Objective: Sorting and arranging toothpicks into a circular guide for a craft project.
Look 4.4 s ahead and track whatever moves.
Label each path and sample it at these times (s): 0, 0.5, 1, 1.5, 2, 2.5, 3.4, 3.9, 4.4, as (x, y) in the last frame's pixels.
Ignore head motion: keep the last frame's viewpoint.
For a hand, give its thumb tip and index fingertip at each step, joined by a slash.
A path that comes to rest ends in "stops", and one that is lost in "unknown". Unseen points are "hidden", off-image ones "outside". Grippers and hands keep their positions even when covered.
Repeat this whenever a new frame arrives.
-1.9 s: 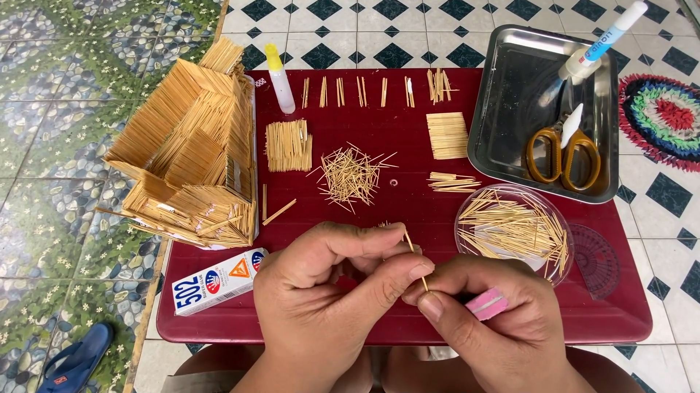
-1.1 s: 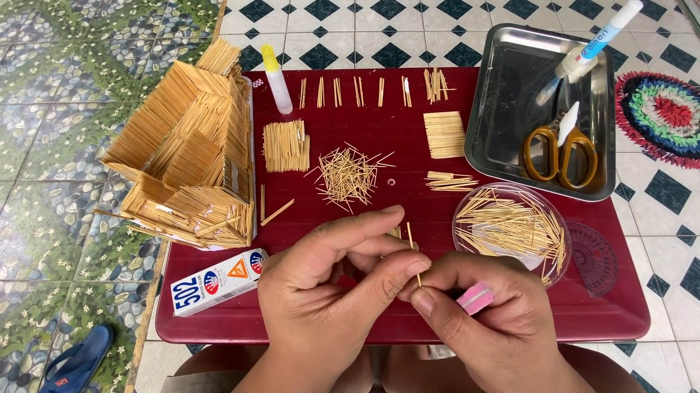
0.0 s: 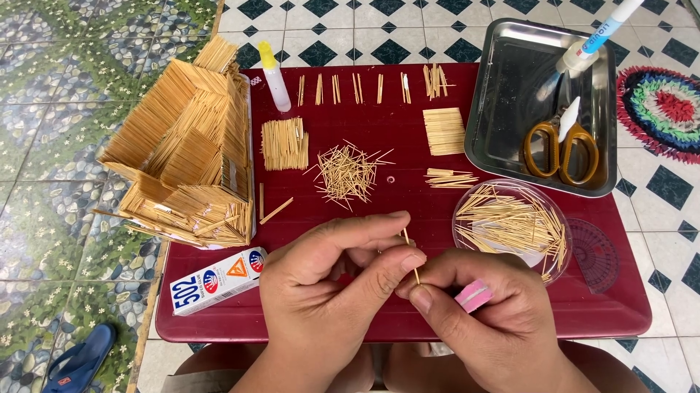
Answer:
pink nail clipper: (474, 296) (473, 294) (466, 287) (459, 273) (458, 272) (465, 265) (477, 246) (466, 255) (463, 253)
wooden toothpick: (411, 254) (409, 254) (407, 249) (408, 240) (404, 237) (401, 232) (419, 236) stops
left hand: (416, 264)/(398, 222) (411, 262)/(393, 233) (400, 248)/(399, 219) (408, 246)/(408, 234) (405, 243)/(404, 231) (399, 238)/(399, 227) (411, 250)/(418, 250) stops
right hand: (420, 298)/(415, 299) (421, 297)/(414, 297) (417, 294)/(411, 297) (416, 284)/(410, 290) (416, 282)/(406, 282) (423, 274)/(410, 272) (423, 284)/(433, 198) (409, 282)/(431, 199) (413, 283)/(433, 200)

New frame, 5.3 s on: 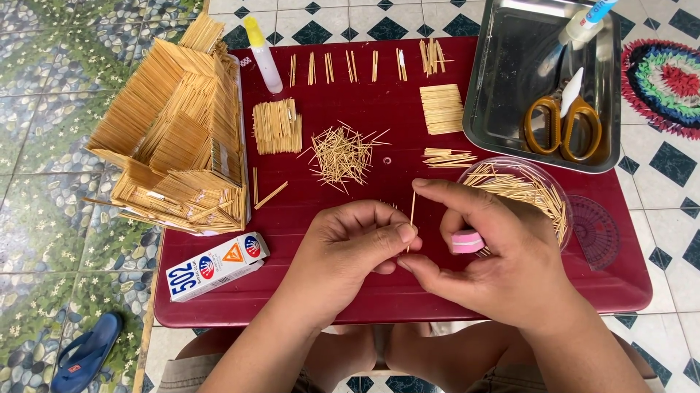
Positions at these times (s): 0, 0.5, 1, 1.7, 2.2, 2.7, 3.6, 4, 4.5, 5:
pink nail clipper: (467, 242) (468, 244) (563, 145) (520, 191) (524, 194) (534, 194) (519, 188) (507, 189) (515, 199) (506, 187)
left hand: (406, 232)/(412, 235) (411, 233)/(417, 238) (432, 155)/(430, 147) (326, 175)/(329, 166) (348, 190)/(354, 186) (348, 192)/(356, 184) (353, 193)/(360, 193) (354, 193)/(362, 192) (363, 203)/(371, 195) (366, 202)/(373, 197)
right hand: (408, 265)/(423, 185) (411, 272)/(423, 183) (529, 145)/(528, 118) (514, 197)/(529, 205) (522, 208)/(534, 207) (534, 206)/(537, 212) (507, 200)/(514, 194) (500, 211)/(513, 211) (505, 216)/(521, 223) (500, 203)/(511, 201)

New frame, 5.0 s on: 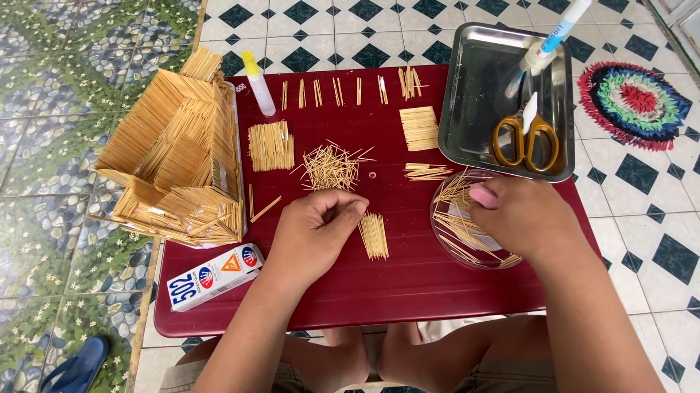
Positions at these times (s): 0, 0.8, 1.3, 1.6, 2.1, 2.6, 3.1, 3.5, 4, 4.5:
pink nail clipper: (483, 195) (436, 217) (472, 197) (451, 209) (459, 205) (463, 201) (462, 203) (447, 214) (434, 226) (466, 199)
bent wooden toothpick: hidden (400, 227) (393, 203) (397, 207) (394, 199) (376, 186) (394, 203) (399, 213) (395, 232) hidden
left hand: (362, 210)/(368, 206) (391, 238)/(395, 235) (376, 210)/(379, 213) (384, 216)/(386, 213) (380, 215)/(379, 209) (359, 197)/(367, 200) (376, 212)/(381, 209) (382, 224)/(389, 219) (379, 237)/(380, 242) (320, 174)/(319, 165)
right hand: (479, 210)/(489, 208) (413, 237)/(411, 242) (441, 216)/(435, 200) (410, 218)/(408, 213) (418, 208)/(416, 196) (426, 209)/(420, 198) (426, 208)/(417, 195) (409, 220)/(409, 218) (410, 233)/(407, 231) (435, 202)/(429, 197)

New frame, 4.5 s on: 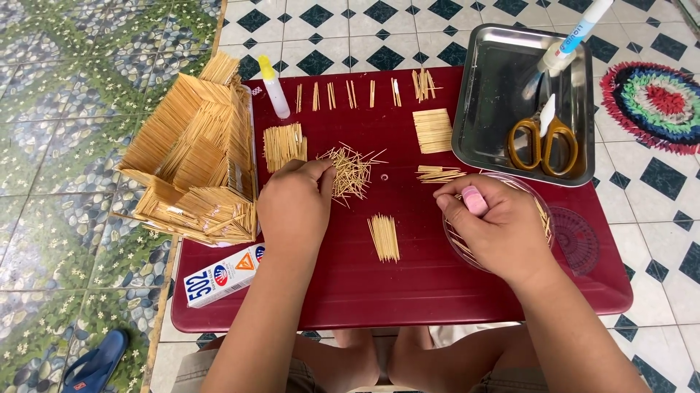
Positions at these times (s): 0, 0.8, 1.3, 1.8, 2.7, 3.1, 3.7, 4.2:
pink nail clipper: (475, 201) (555, 204) (550, 215) (540, 212) (527, 214) (538, 197) (449, 219) (526, 183)
wooden toothpick: hidden hidden hidden hidden hidden hidden (419, 213) (499, 169)
left hand: (328, 175)/(328, 166) (350, 192)/(351, 186) (352, 195)/(354, 188) (352, 197)/(355, 192) (353, 198)/(356, 193) (355, 199)/(360, 194) (415, 227)/(416, 226) (346, 183)/(348, 179)
right hand: (443, 203)/(437, 199) (548, 220)/(562, 209) (549, 244)/(554, 235) (536, 236)/(542, 220) (524, 230)/(537, 237) (523, 216)/(528, 230) (430, 237)/(425, 235) (502, 196)/(497, 198)

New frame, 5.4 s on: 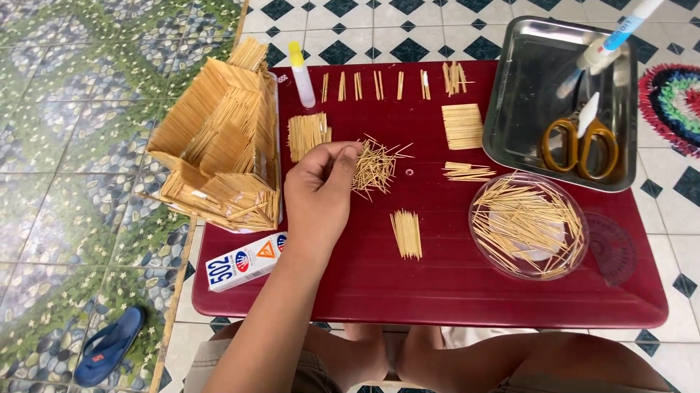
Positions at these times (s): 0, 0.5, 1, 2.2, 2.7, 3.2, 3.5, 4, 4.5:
pink nail clipper: hidden hidden hidden (548, 226) (538, 232) (543, 228) (533, 233) (546, 228) (549, 227)
left hand: (351, 153)/(363, 146) (348, 158)/(358, 155) (366, 162)/(376, 157) (385, 176)/(396, 172) stops

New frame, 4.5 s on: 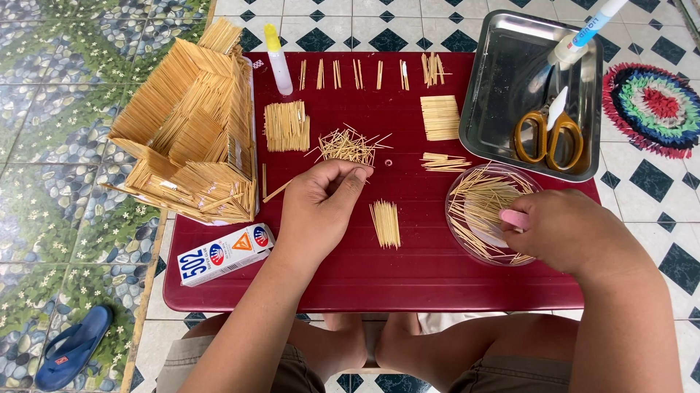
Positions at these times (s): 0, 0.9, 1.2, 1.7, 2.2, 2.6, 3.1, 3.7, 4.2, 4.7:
pink nail clipper: (515, 219) (510, 221) (497, 221) (506, 180) (498, 188) (513, 182) (518, 179) (556, 165) (573, 196) (528, 191)
wooden toothpick: hidden hidden hidden hidden (409, 196) (372, 171) hidden hidden hidden hidden
left hand: (361, 176)/(370, 171) (362, 177)/(371, 172) (363, 177)/(371, 173) (398, 206)/(406, 199) (408, 206)/(411, 209) (368, 180)/(375, 186) (334, 165)/(337, 168) (337, 158)/(338, 149) (357, 172)/(365, 167) (360, 173)/(368, 168)
right hand: (511, 234)/(520, 234) (508, 242)/(520, 239) (505, 248)/(515, 241) (469, 196)/(468, 184) (454, 196)/(453, 184) (468, 188)/(466, 176) (475, 186)/(473, 173) (510, 169)/(506, 158) (561, 218)/(570, 217) (508, 216)/(525, 216)

